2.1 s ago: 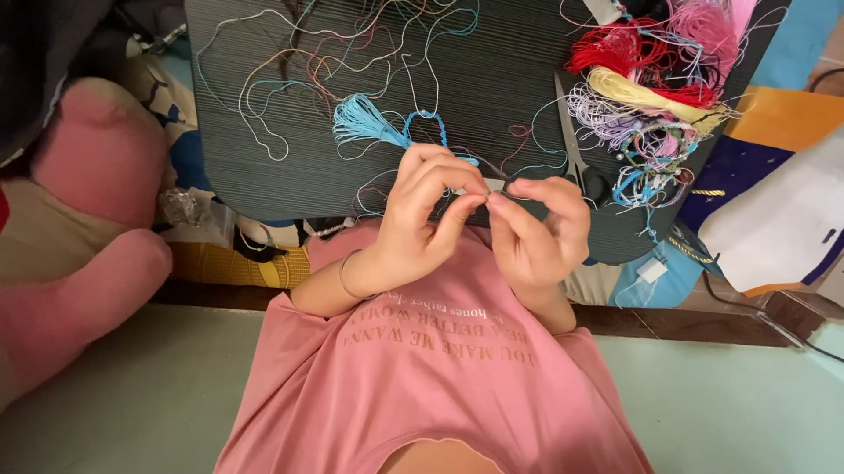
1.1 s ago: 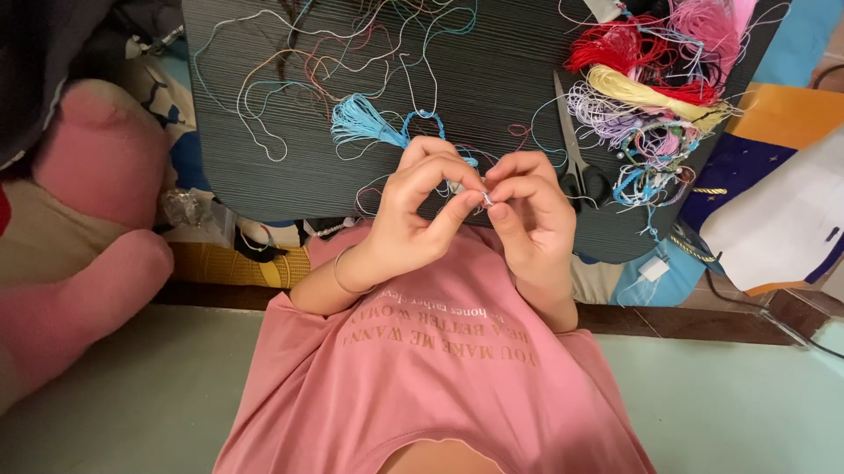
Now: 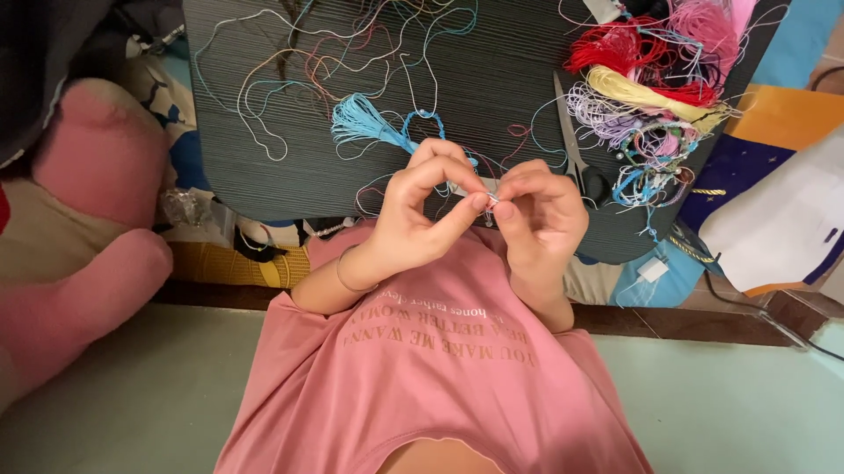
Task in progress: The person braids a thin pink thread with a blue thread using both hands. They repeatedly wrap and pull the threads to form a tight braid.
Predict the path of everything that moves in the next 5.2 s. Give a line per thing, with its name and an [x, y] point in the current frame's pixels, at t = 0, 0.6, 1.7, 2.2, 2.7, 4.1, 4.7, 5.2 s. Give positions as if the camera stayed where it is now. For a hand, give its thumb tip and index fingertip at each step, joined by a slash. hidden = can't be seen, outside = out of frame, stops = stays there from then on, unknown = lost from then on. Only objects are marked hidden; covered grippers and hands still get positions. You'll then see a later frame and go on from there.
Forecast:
bunch of thin pink and blue threads: [491, 200] [490, 186] [497, 184] [490, 176] [496, 186] [463, 181] [456, 176] [462, 189]
left hand: [483, 195]/[485, 192] [477, 182]/[491, 183] [486, 182]/[485, 187] [482, 178]/[481, 185] [490, 182]/[488, 188] [448, 162]/[456, 160] [436, 147]/[443, 147] [495, 234]/[503, 172]
right hand: [495, 199]/[511, 191] [495, 186]/[514, 199] [512, 186]/[511, 186] [495, 181]/[501, 180] [522, 177]/[515, 181] [493, 192]/[466, 211] [486, 207]/[458, 209] [499, 198]/[471, 201]

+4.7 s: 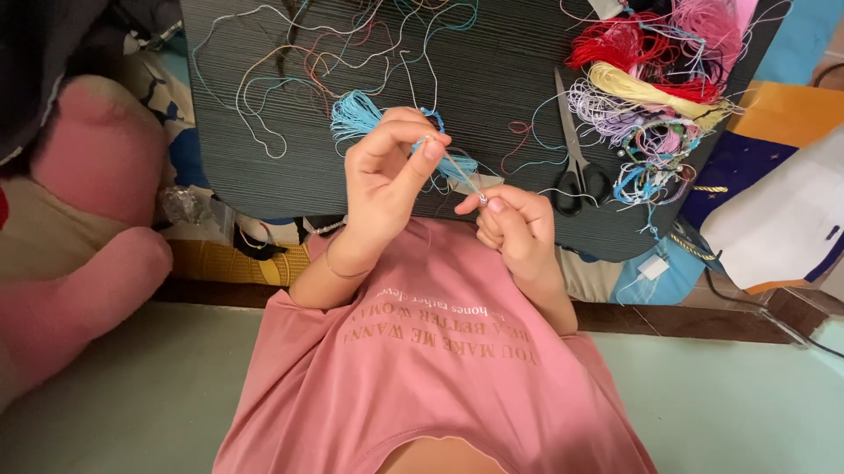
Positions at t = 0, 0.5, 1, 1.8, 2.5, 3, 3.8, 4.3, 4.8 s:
bunch of thin pink and blue threads: [459, 171] [465, 185] [477, 192] [496, 197] [505, 206] [471, 183] [514, 213] [589, 85] outside
left hand: [439, 141]/[446, 141] [499, 230]/[506, 167] [500, 194]/[509, 183] [504, 201]/[509, 199] [499, 198]/[505, 199] [463, 144]/[474, 149] [500, 232]/[503, 225] [568, 20]/[573, 70] outside
right hand: [489, 202]/[461, 204] [502, 194]/[474, 196] [508, 191]/[483, 185] [516, 193]/[508, 212] [525, 195]/[510, 210] [484, 209]/[469, 215] [505, 216]/[500, 207] [650, 50]/[629, 70] unknown

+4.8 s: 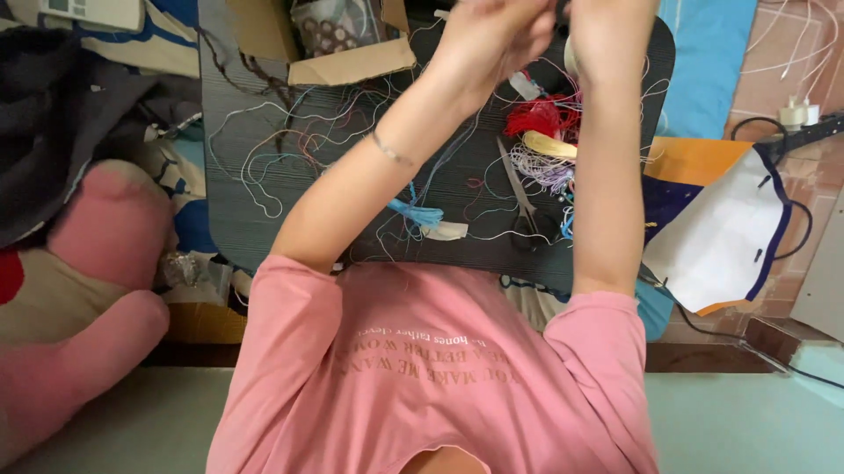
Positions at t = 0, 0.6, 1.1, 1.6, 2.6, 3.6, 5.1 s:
bunch of thin pink and blue threads: [508, 72] [475, 200] [466, 206] [484, 96] [473, 118] [472, 124] [484, 134]
left hand: [543, 4]/[547, 1] [455, 289]/[476, 286] [430, 215]/[445, 180] [481, 105]/[487, 97] [470, 135]/[471, 132] [466, 132]/[469, 133] [469, 147]/[473, 147]

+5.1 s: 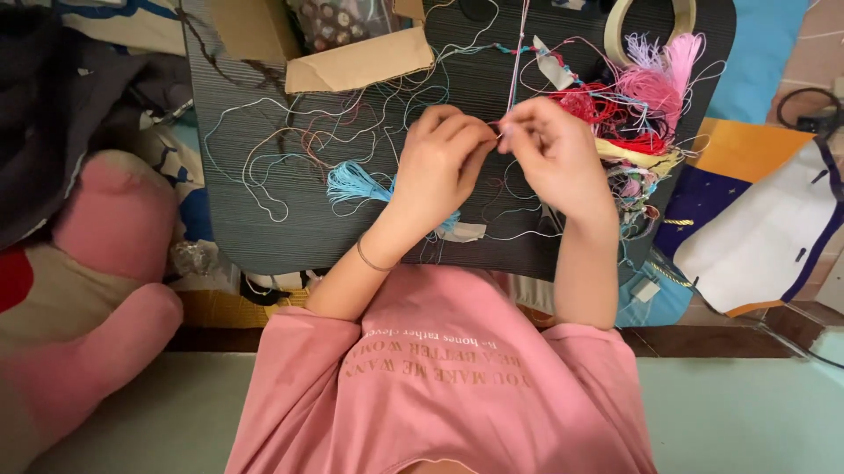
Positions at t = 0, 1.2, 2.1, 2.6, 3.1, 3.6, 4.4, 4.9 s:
bunch of thin pink and blue threads: [505, 124] [463, 127] [488, 115] [484, 117] [491, 133] [501, 69] [515, 47] [511, 51]
left hand: [488, 140]/[492, 140] [464, 134]/[465, 144] [477, 152]/[485, 152] [469, 153]/[476, 152] [483, 175]/[488, 179] [502, 123]/[488, 66] [506, 62]/[511, 44] [497, 68]/[513, 45]
right hand: [515, 128]/[505, 121] [596, 439]/[553, 417] [497, 90]/[490, 90] outside/[594, 13] [523, 55]/outside [511, 34]/[503, 33] [534, 26]/[522, 22] [535, 34]/[531, 29]

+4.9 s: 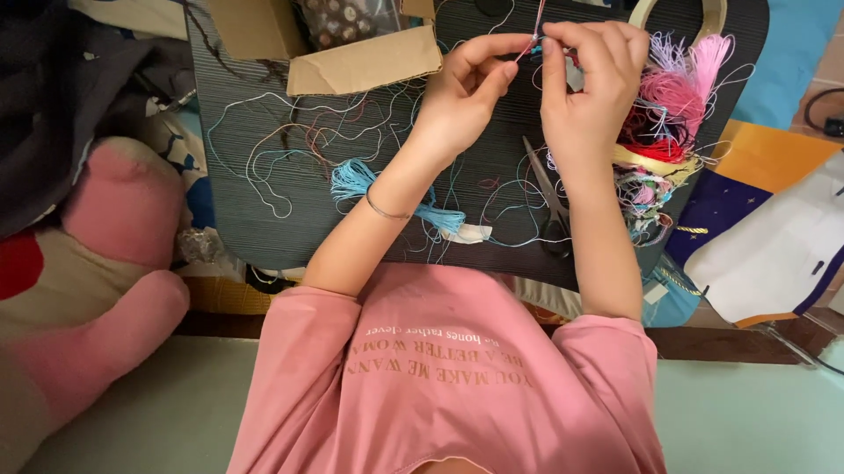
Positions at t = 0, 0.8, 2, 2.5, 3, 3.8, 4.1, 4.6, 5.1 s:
bunch of thin pink and blue threads: [526, 51] [523, 72] [520, 133] [516, 127] [497, 138] [497, 147] [486, 140] [493, 128] [522, 102]
left hand: [510, 68]/[528, 45] [521, 77]/[520, 91] [499, 132]/[486, 152] [501, 150]/[502, 147] [485, 150]/[493, 158] [481, 186]/[488, 190] [470, 184]/[478, 187] [471, 186]/[476, 188] [469, 142]/[451, 91]
right hand: [552, 36]/[547, 30] [535, 69]/[532, 76] [513, 140]/[503, 139] [556, 193]/[545, 194] [507, 340]/[494, 325] [521, 153]/[516, 127] [495, 125]/[492, 126] [599, 30]/[596, 37] [528, 118]/[505, 136]

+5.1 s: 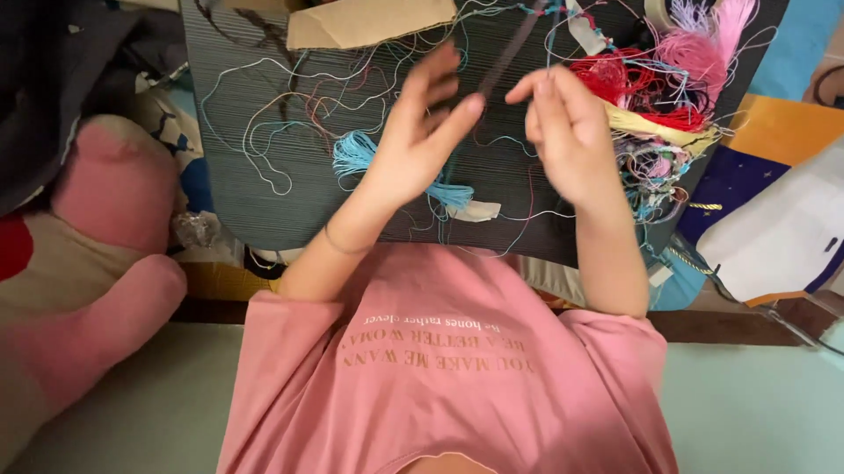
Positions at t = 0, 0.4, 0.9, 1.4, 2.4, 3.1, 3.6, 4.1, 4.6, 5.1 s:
bunch of thin pink and blue threads: [534, 63] [540, 61] [538, 11] outside [547, 1] outside outside [549, 1] [546, 6] [530, 97]
left hand: [477, 109]/[458, 54] [540, 14]/[554, 1] [529, 17]/[545, 16] [525, 9]/[544, 3] [530, 2]/outside [532, 3]/[546, 11] [539, 5]/[559, 13] [537, 3]/outside [535, 7]/[540, 33] [522, 117]/[524, 130]
right hand: [542, 80]/[515, 102] [528, 105]/[505, 124] [549, 6]/outside outside [555, 2]/[557, 8] outside/[576, 6] outside [563, 5]/[557, 13] outside/[564, 5] [563, 76]/[550, 81]

